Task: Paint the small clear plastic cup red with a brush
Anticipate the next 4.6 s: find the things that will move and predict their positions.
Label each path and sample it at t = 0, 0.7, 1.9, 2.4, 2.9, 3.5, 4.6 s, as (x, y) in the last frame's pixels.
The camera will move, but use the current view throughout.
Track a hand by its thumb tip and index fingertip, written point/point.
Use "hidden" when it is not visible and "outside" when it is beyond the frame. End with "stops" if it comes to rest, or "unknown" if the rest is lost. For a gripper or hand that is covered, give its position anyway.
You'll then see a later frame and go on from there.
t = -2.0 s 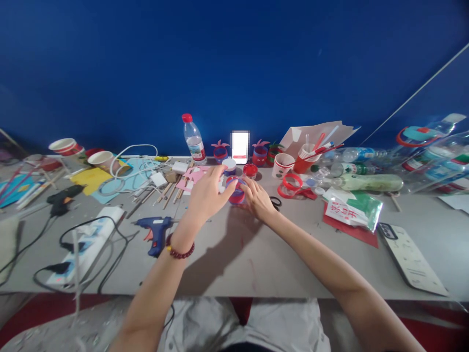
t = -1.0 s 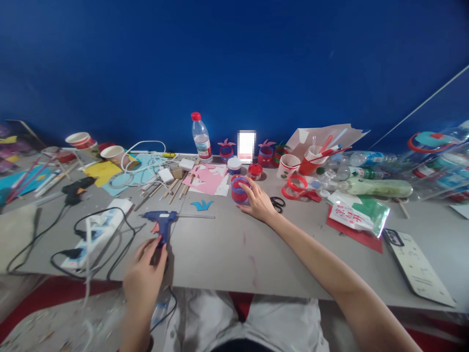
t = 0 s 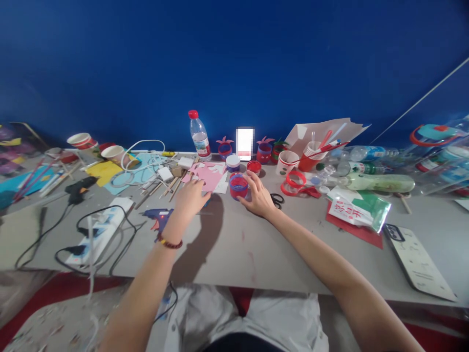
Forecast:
red and purple painted cup: (238, 187) (238, 186) (238, 185) (238, 184) (234, 182) (213, 170) (214, 170)
pink paper sheet with cutouts: (207, 176) (207, 175) (206, 175) (207, 175) (194, 166) (180, 165) (179, 169)
left hand: (207, 194)/(204, 191) (211, 190)/(212, 190) (208, 188)/(212, 190) (209, 187)/(210, 185) (193, 174)/(191, 173) (173, 173)/(174, 172) (168, 173)/(169, 174)
right hand: (238, 197)/(241, 176) (242, 194)/(235, 190) (246, 183)/(244, 185) (248, 182)/(245, 184) (243, 181)/(240, 182) (215, 166)/(214, 167) (210, 202)/(211, 204)

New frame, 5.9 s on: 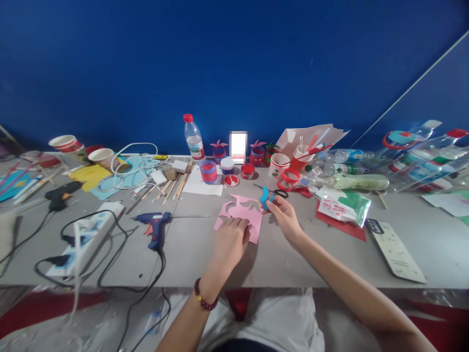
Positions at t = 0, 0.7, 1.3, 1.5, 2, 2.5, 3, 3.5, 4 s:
blue leaf-shaped paper template: (265, 198) (259, 210) (259, 211) (260, 211) (250, 216) (244, 215) stops
left hand: (247, 228)/(248, 229) (255, 238)/(254, 225) (273, 257)/(273, 260) (261, 245)/(266, 243) (251, 246)/(248, 230) (252, 245)/(249, 229) (252, 244)/(249, 228) (253, 243)/(250, 224) (253, 243)/(249, 223)
right hand: (266, 200)/(267, 204) (262, 215)/(263, 219) (263, 213)/(265, 218) (263, 214)/(266, 220) (255, 215)/(251, 210) (248, 214)/(245, 211) (248, 213)/(246, 211) stops

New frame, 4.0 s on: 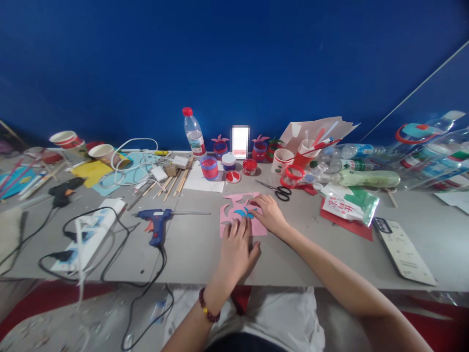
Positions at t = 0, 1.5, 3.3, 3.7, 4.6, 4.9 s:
black pen: hidden hidden (304, 184) (256, 187) (263, 179) (260, 189)
right hand: (249, 210)/(248, 204) (276, 190)/(271, 188) (306, 179)/(301, 171) (254, 187)/(252, 190) (262, 181)/(260, 177) (252, 181)/(257, 179)

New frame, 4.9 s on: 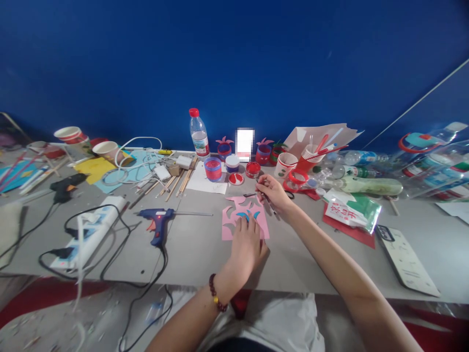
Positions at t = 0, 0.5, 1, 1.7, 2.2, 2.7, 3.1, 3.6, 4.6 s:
black pen: (264, 193) (256, 195) (250, 201) (250, 200) (250, 198) (251, 197) (253, 197) (255, 198) (258, 199)
left hand: (259, 239)/(256, 221) (263, 241)/(259, 229) (266, 242)/(260, 231) (267, 245)/(261, 233) (268, 245)/(260, 230) (268, 245)/(260, 231) (268, 245)/(260, 232) (266, 245)/(259, 233) (263, 244)/(255, 227)
right hand: (256, 184)/(260, 182) (243, 188)/(240, 196) (232, 199)/(243, 202) (236, 201)/(244, 205) (239, 201)/(245, 204) (241, 201)/(248, 203) (243, 200)/(249, 202) stops

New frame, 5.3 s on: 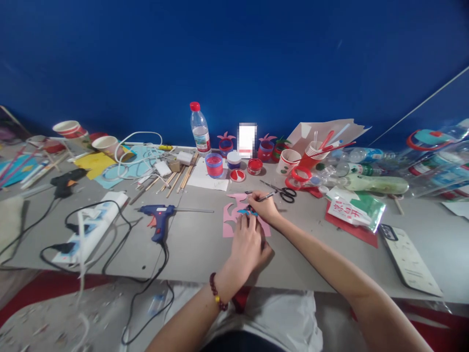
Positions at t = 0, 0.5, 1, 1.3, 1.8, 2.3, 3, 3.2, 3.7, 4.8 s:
black pen: (263, 199) (265, 199) (266, 200) (266, 201) (266, 202) (266, 203) (261, 199) (259, 198) (255, 193) (254, 191)

